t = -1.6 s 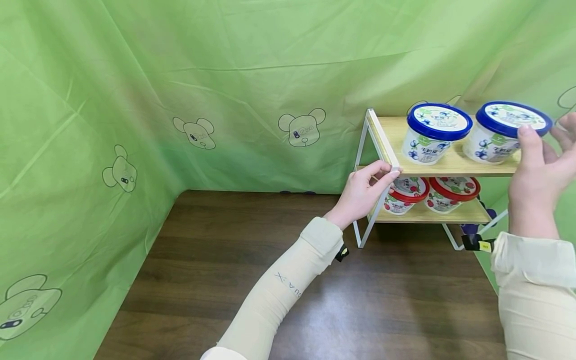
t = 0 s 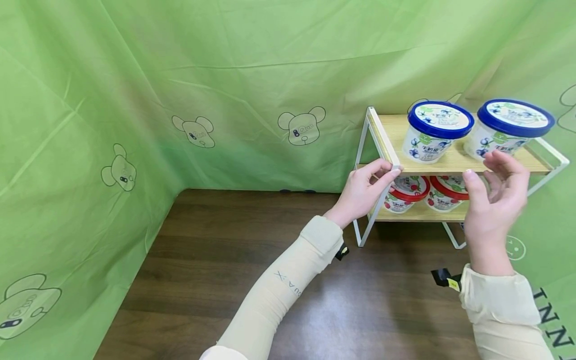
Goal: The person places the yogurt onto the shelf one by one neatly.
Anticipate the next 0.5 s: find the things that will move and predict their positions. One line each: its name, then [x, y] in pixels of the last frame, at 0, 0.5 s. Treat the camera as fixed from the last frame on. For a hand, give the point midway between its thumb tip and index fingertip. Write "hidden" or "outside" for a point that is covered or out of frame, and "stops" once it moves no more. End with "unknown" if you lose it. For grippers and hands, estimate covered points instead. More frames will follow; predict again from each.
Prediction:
right hand: [494, 161] [475, 164]

